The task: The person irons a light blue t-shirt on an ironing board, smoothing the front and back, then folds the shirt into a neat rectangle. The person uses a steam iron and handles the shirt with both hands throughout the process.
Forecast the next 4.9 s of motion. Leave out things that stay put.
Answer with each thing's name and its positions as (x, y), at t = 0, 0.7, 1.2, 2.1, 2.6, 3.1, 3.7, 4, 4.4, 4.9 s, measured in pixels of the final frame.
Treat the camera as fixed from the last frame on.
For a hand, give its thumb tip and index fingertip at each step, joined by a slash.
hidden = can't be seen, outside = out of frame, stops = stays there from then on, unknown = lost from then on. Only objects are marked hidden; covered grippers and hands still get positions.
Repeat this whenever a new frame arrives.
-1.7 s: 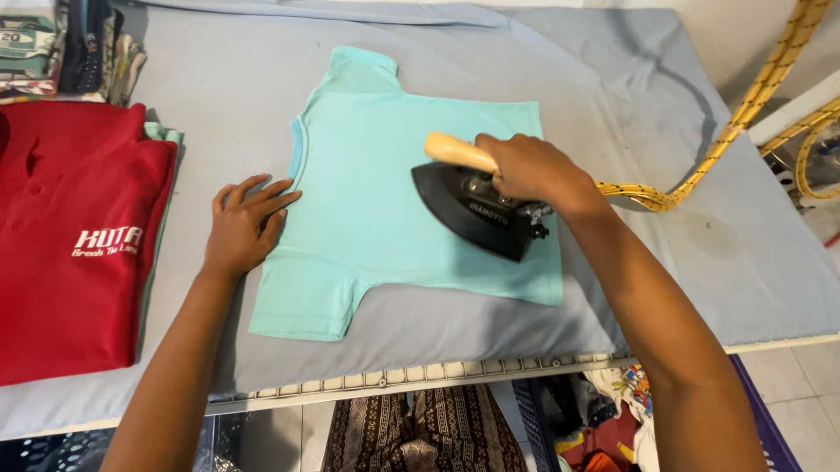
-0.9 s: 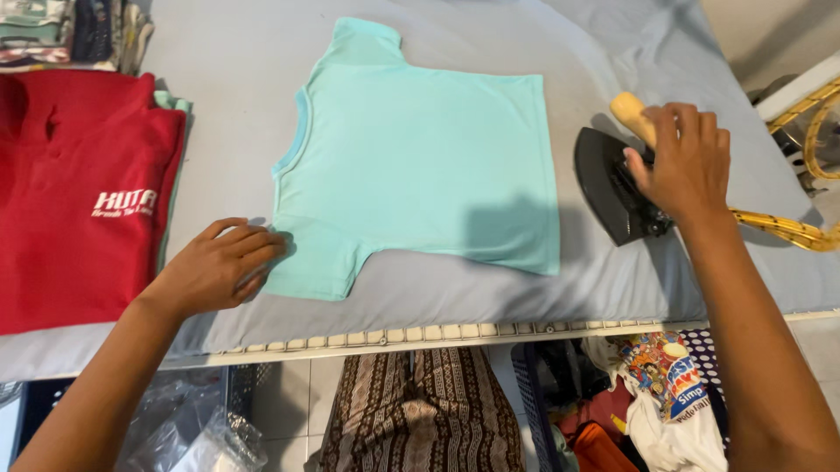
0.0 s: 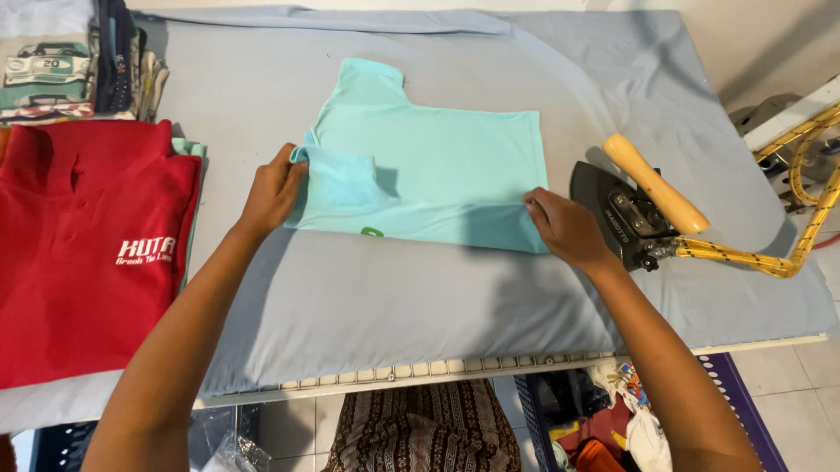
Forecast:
light blue t-shirt: (420, 170) (424, 159) (439, 178) (434, 173) (427, 172) (429, 172) (418, 174) (413, 170) (405, 163) (389, 150)
black steam iron with wooden handle: (627, 210) (627, 210) (627, 210) (620, 207) (588, 223) (560, 226) (525, 235) (501, 231) (467, 222) (433, 211)
left hand: (302, 163)/(302, 168) (320, 194)/(295, 208) (371, 214)/(366, 197) (527, 222)/(551, 212) (440, 238)/(443, 211) (399, 225)/(400, 183) (331, 209)/(332, 174) (330, 209)/(332, 173) (333, 208)/(332, 171) (307, 184)/(315, 161)
right hand: (528, 208)/(528, 203) (536, 215)/(555, 194) (593, 208)/(616, 198) (624, 195)/(658, 173) (601, 212)/(622, 192) (556, 215)/(580, 200) (519, 229)/(541, 204) (489, 224)/(516, 201) (450, 214)/(482, 192) (422, 190)/(454, 181)

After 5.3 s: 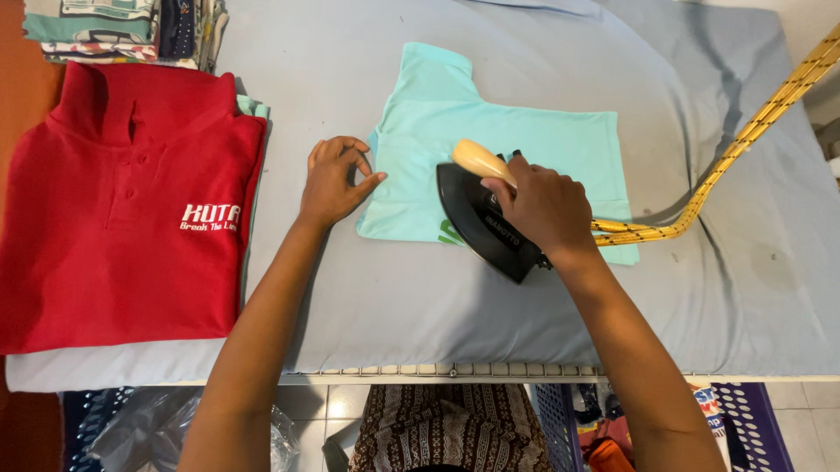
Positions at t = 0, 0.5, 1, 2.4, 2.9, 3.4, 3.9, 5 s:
light blue t-shirt: (488, 135) (488, 135) (488, 135) (488, 135) (496, 162) (511, 167) (506, 170) (508, 174)
black steam iron with wooden handle: (490, 212) (466, 198) (443, 188) (428, 250) (465, 242) (498, 267) (568, 278) (640, 271)
left hand: (382, 178)/(364, 178) (378, 181)/(364, 184) (378, 181)/(366, 185) (359, 157)/(356, 167) (383, 208)/(386, 170) (422, 207)/(401, 162) stops
right hand: (485, 183)/(519, 185) (462, 163)/(499, 174) (433, 155)/(467, 145) (408, 230)/(438, 213) (461, 211)/(496, 215) (497, 229)/(530, 232) (579, 245)/(614, 248) (664, 238)/(698, 249)

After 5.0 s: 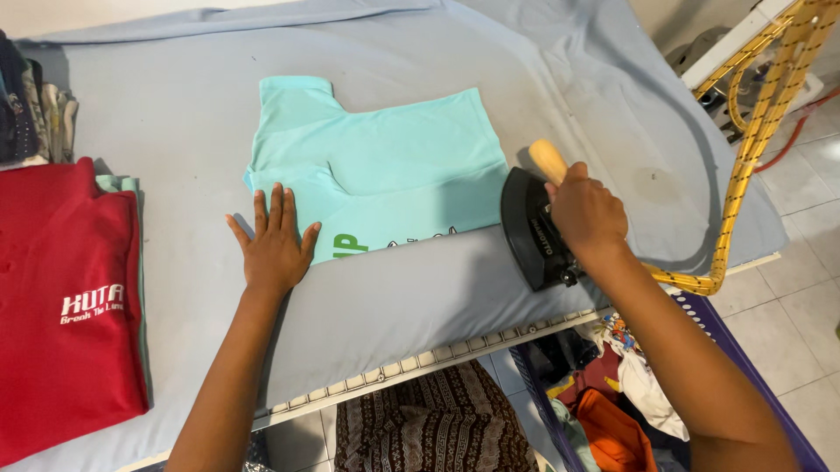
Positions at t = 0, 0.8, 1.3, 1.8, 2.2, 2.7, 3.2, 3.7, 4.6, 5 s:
light blue t-shirt: (381, 170) (372, 136) (346, 133) (344, 182) (370, 185) (382, 171) (374, 149) (377, 179) (386, 178) (413, 164)
black steam iron with wooden handle: (541, 223) (588, 168) (588, 168) (588, 168) (588, 168) (588, 168) (569, 176) (502, 181) (502, 174) (487, 168)
left hand: (315, 225)/(284, 191) (298, 101)/(291, 70) (283, 115)/(287, 98) (293, 228)/(290, 218) (311, 249)/(308, 237) (334, 199)/(309, 157) (352, 194)/(354, 164) (346, 199)/(353, 172) (338, 201)/(327, 158) (297, 208)/(294, 176)
right hand: (548, 186)/(579, 186) (468, 104)/(455, 91) (471, 107)/(469, 101) (489, 161)/(488, 154) (505, 168)/(496, 165) (486, 135)/(485, 122) (570, 157)/(608, 136) (520, 161)/(521, 123) (523, 149)/(522, 132) (500, 145)/(502, 125)

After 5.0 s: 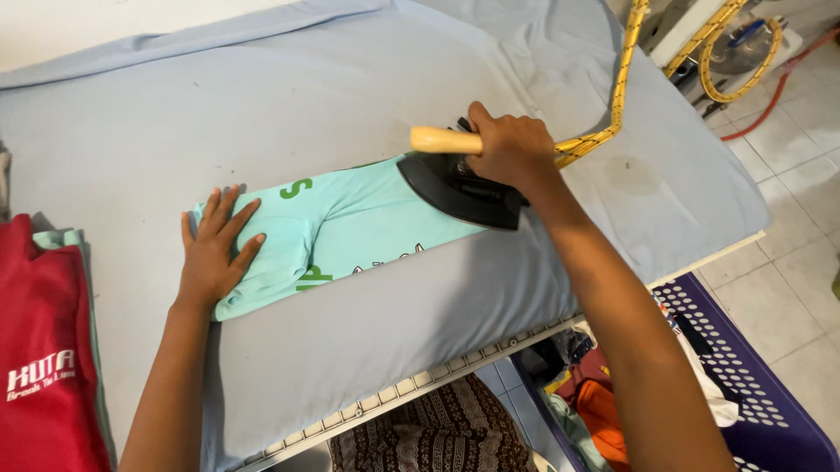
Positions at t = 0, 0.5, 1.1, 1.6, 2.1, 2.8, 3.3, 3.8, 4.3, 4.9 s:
light blue t-shirt: (354, 220) (351, 224) (358, 224) (352, 225) (344, 230) (334, 237) (335, 244) (347, 241) (358, 246) (362, 241)
black steam iron with wooden handle: (462, 178) (445, 176) (435, 182) (419, 184) (399, 192) (365, 188) (357, 192) (338, 186) (329, 199) (300, 195)
left hand: (265, 237)/(258, 203) (256, 229)/(240, 196) (250, 238)/(232, 199) (239, 229)/(228, 196) (238, 228)/(226, 194) (234, 228)/(220, 194) (227, 225)/(219, 194) (221, 224)/(218, 193) (219, 223)/(218, 193) (209, 224)/(199, 192)
right hand: (473, 153)/(474, 132) (458, 155)/(460, 142) (442, 160)/(445, 148) (423, 161)/(425, 145) (399, 166)/(402, 152) (367, 164)/(368, 148) (357, 166)/(361, 152) (344, 163)/(343, 150) (325, 176)/(326, 160) (300, 175)/(296, 157)

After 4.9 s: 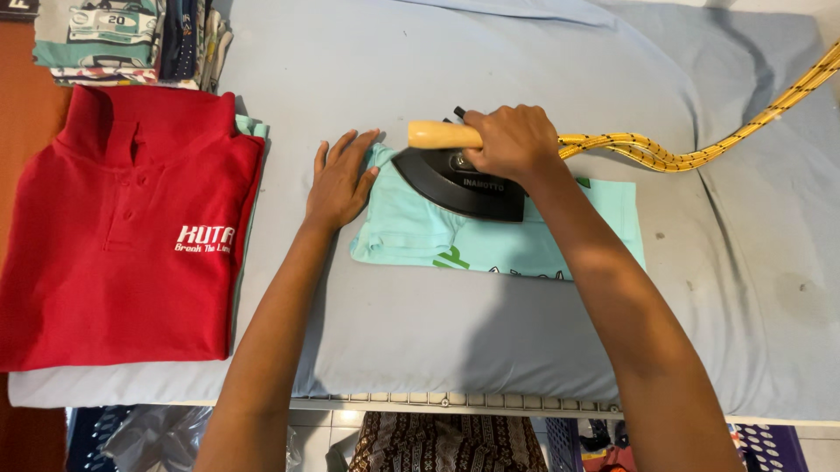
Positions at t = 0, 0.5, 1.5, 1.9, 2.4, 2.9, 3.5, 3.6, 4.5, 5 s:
light blue t-shirt: (492, 236) (494, 234) (490, 216) (495, 212) (506, 218) (521, 232) (480, 219) (487, 213) (581, 263) (581, 263)
black steam iron with wooden handle: (462, 172) (448, 167) (555, 190) (646, 207) (648, 228) (646, 258) (542, 269) (529, 275) (474, 221) (448, 209)
left hand: (376, 167)/(376, 133) (382, 175)/(356, 119) (367, 182)/(393, 160) (358, 165)/(364, 140) (481, 206)/(487, 172) (442, 196)/(453, 171) (399, 213)/(410, 183) (384, 202)/(384, 177) (376, 230)/(361, 241) (370, 228)/(360, 238)
right hand: (475, 154)/(477, 135) (456, 144)/(460, 127) (575, 167)/(583, 148) (672, 190)/(690, 178) (682, 208)/(691, 194) (676, 244)/(683, 233) (562, 251)/(573, 236) (548, 254)/(557, 242) (468, 198)/(498, 183) (438, 182)/(465, 165)

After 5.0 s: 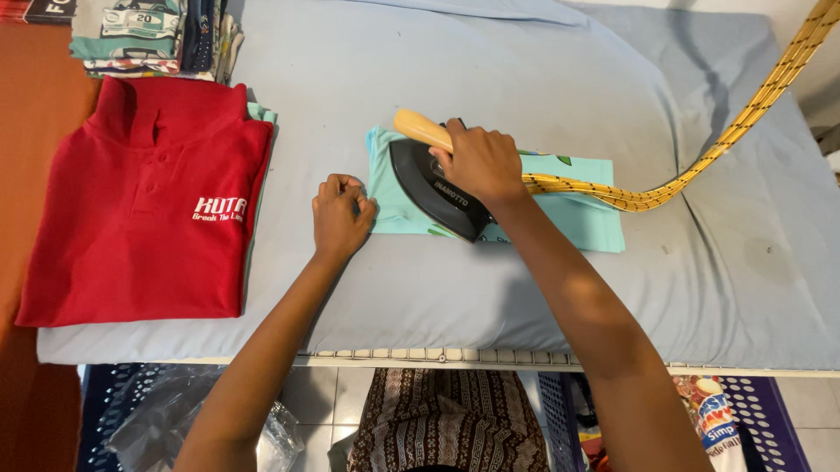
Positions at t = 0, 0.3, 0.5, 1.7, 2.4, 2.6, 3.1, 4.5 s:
light blue t-shirt: (551, 212) (551, 212) (551, 212) (485, 204) (499, 196) (503, 194) (514, 208) (427, 183)
black steam iron with wooden handle: (441, 181) (436, 195) (434, 190) (532, 173) (570, 184) (596, 190) (675, 218) (690, 203)
left hand: (372, 204)/(363, 213) (363, 201)/(358, 198) (358, 193)/(352, 188) (433, 192)/(423, 154) (429, 196)/(421, 157) (429, 196)/(420, 157) (522, 214)/(498, 165) (396, 153)/(363, 121)
right hand: (431, 156)/(455, 142) (427, 174)/(445, 154) (424, 170)/(444, 151) (527, 154)/(549, 136) (570, 148)/(597, 146) (604, 156)/(633, 156) (691, 182)/(725, 171) (475, 173)/(484, 152)

